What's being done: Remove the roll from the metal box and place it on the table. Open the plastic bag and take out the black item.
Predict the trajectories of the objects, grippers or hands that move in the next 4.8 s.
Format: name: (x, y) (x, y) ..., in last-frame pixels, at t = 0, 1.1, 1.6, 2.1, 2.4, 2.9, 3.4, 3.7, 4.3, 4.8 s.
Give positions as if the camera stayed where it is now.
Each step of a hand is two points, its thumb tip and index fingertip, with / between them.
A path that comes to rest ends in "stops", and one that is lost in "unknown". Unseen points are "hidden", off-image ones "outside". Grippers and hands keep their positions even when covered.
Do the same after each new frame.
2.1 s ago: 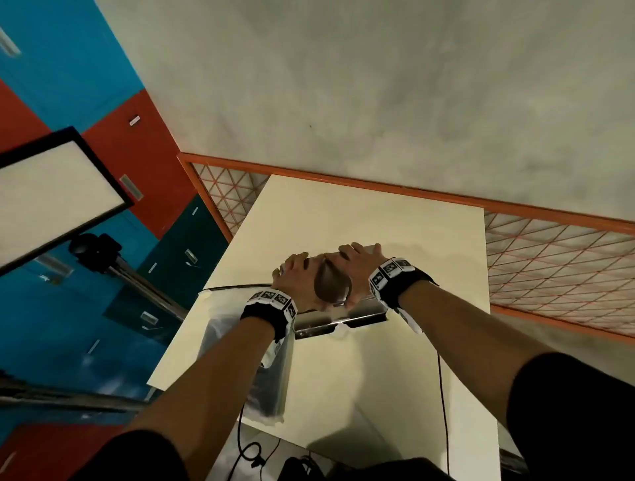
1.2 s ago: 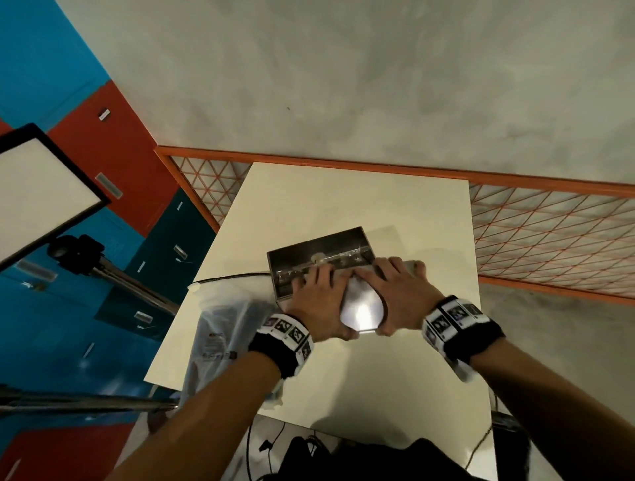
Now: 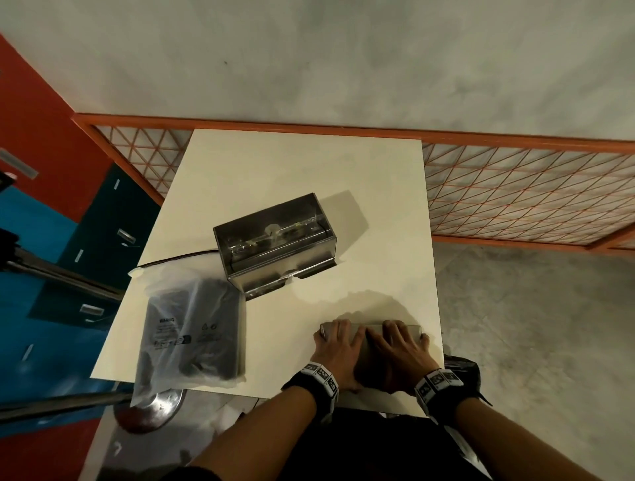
stainless steel lid: (371, 352) (348, 354) (348, 354) (348, 354) (348, 354) (348, 354) hidden hidden hidden hidden
translucent plastic zip bag: (190, 325) (170, 325) (145, 332) (102, 331) (77, 336) (90, 345) (115, 342) (114, 345) (157, 325) (148, 323)
bundle of black straws: (193, 333) (159, 336) (117, 345) (57, 361) outside outside (31, 378) (13, 381) (90, 341) (68, 347)
left hand: (360, 388)/(359, 327) (191, 327)/(177, 317) (201, 332)/(184, 336) (177, 350)/(170, 336) (191, 346)/(180, 319) (168, 324)/(166, 299) (191, 311)/(190, 297) (182, 296)/(195, 290) (175, 289)/(147, 269) (207, 252)/(205, 256)
right hand: (370, 387)/(368, 328) (258, 339)/(266, 329) (205, 335)/(213, 326) (188, 335)/(187, 295) (201, 327)/(202, 320) (218, 322)/(219, 296) (216, 279)/(212, 278) (215, 264)/(213, 271) (240, 237)/(241, 251) (258, 226)/(255, 241)

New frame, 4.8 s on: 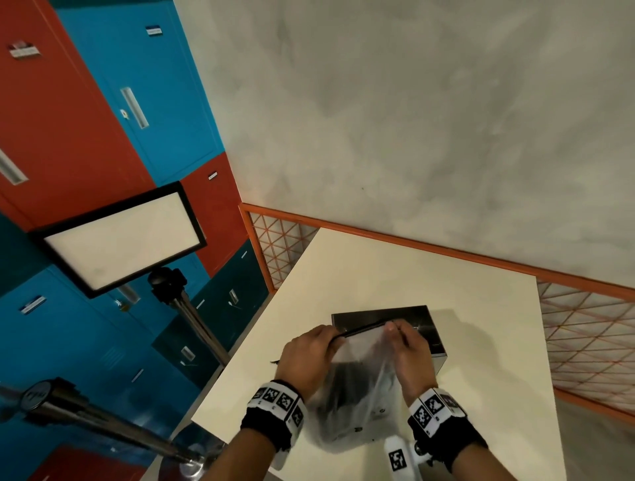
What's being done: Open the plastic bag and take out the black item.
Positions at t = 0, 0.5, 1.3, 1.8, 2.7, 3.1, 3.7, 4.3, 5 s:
translucent plastic zip bag: (352, 389) (358, 378) (367, 393) (365, 382) (349, 388) (345, 387) (344, 382) (338, 387) (339, 386)
bundle of black straws: (347, 390) (349, 384) (364, 393) (361, 385) (348, 384) (343, 384) (344, 379) (337, 387) (338, 386)
left hand: (342, 337)/(337, 340) (342, 333)/(343, 330) (378, 327)/(374, 329) (366, 327)/(358, 331) (347, 323)/(344, 324) (339, 326)/(337, 327) (320, 327)/(317, 331) (314, 331)/(313, 333) (286, 336)/(290, 337)
right hand: (389, 326)/(384, 340) (385, 329)/(384, 340) (386, 320)/(380, 337) (391, 317)/(389, 336) (356, 324)/(349, 324) (353, 323)/(355, 329) (362, 318)/(364, 323) (328, 327)/(329, 333) (335, 323)/(336, 330)

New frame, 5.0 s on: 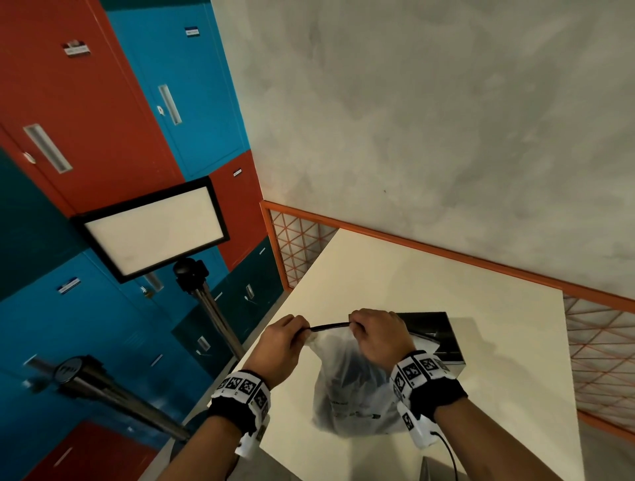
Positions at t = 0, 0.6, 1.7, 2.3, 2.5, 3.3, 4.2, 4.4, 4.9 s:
translucent plastic zip bag: (355, 385) (357, 383) (360, 380) (360, 375) (356, 384) (358, 390) (352, 400) (349, 398) (357, 406)
bundle of black straws: (354, 385) (356, 383) (359, 376) (357, 378) (357, 382) (357, 370) (354, 378) (349, 370) (354, 391)
left hand: (305, 331)/(309, 333) (302, 332)/(306, 334) (294, 328)/(312, 324) (303, 326)/(313, 327) (320, 345)/(316, 348) (332, 381)/(327, 354) (324, 376)/(320, 372) (322, 354)/(305, 343) (344, 359)/(349, 361)
right hand: (354, 322)/(355, 329) (356, 320)/(355, 326) (374, 325)/(383, 329) (402, 323)/(424, 351) (398, 359)/(403, 363) (388, 379)/(391, 363) (386, 394)/(389, 357) (371, 356)/(387, 352) (380, 359)/(375, 363)

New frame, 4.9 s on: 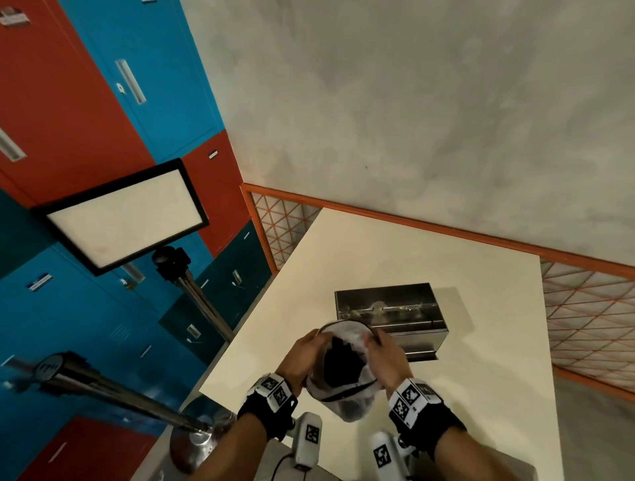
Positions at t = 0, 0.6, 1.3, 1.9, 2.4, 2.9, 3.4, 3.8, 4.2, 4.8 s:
translucent plastic zip bag: (345, 379) (352, 391) (358, 387) (350, 371) (354, 358) (348, 368) (355, 377) (357, 376) (356, 380) (367, 396)
bundle of black straws: (342, 365) (346, 379) (351, 375) (348, 348) (348, 345) (346, 358) (354, 373) (353, 370) (354, 376) (365, 364)
left hand: (331, 335)/(336, 336) (331, 334)/(328, 359) (349, 341)/(346, 365) (320, 337)/(297, 348) (347, 370)/(341, 358) (326, 376)/(332, 361) (332, 374)/(342, 375) (323, 354)/(312, 327) (342, 332)/(346, 339) (331, 347)/(331, 350)
right hand: (366, 333)/(361, 337) (358, 337)/(354, 339) (371, 334)/(370, 324) (373, 334)/(384, 346) (370, 363)/(362, 345) (376, 366)/(371, 357) (390, 373)/(380, 344) (381, 344)/(371, 345) (372, 339)/(364, 338) (387, 342)/(390, 357)

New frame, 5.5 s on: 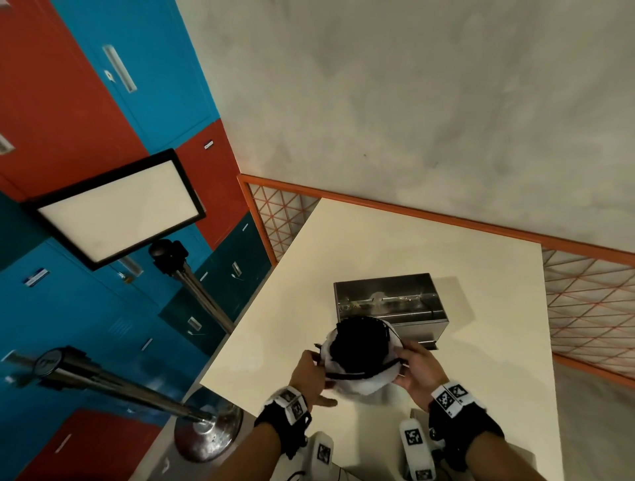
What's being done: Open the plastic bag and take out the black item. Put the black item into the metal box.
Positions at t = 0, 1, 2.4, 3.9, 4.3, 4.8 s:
translucent plastic zip bag: (361, 375) (360, 377) (364, 392) (362, 379) (361, 374) (422, 308)
bundle of black straws: (360, 345) (360, 348) (361, 355) (338, 355) (343, 342) (375, 283)
left hand: (326, 363)/(329, 368) (327, 360)/(317, 343) (350, 395)/(331, 328) (333, 384)/(320, 320) (351, 373)/(337, 319) (390, 295)/(375, 273)
right hand: (395, 360)/(389, 346) (387, 339)/(384, 330) (368, 401)/(373, 357) (363, 402)/(369, 342) (347, 378)/(353, 327) (400, 300)/(393, 262)

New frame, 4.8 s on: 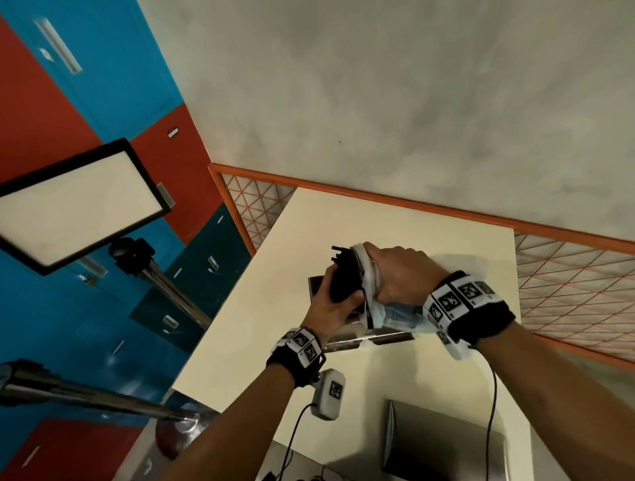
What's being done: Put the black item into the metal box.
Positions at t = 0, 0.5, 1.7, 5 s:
translucent plastic zip bag: (395, 303) (409, 285) (394, 281) (358, 267)
bundle of black straws: (347, 278) (355, 284) (362, 302) hidden
left hand: (363, 290)/(348, 267) (359, 297)/(356, 272) (340, 280)/(351, 290) unknown
right hand: (373, 296)/(365, 255) (381, 289)/(367, 253) (403, 251)/(409, 222) (370, 252)/(364, 242)

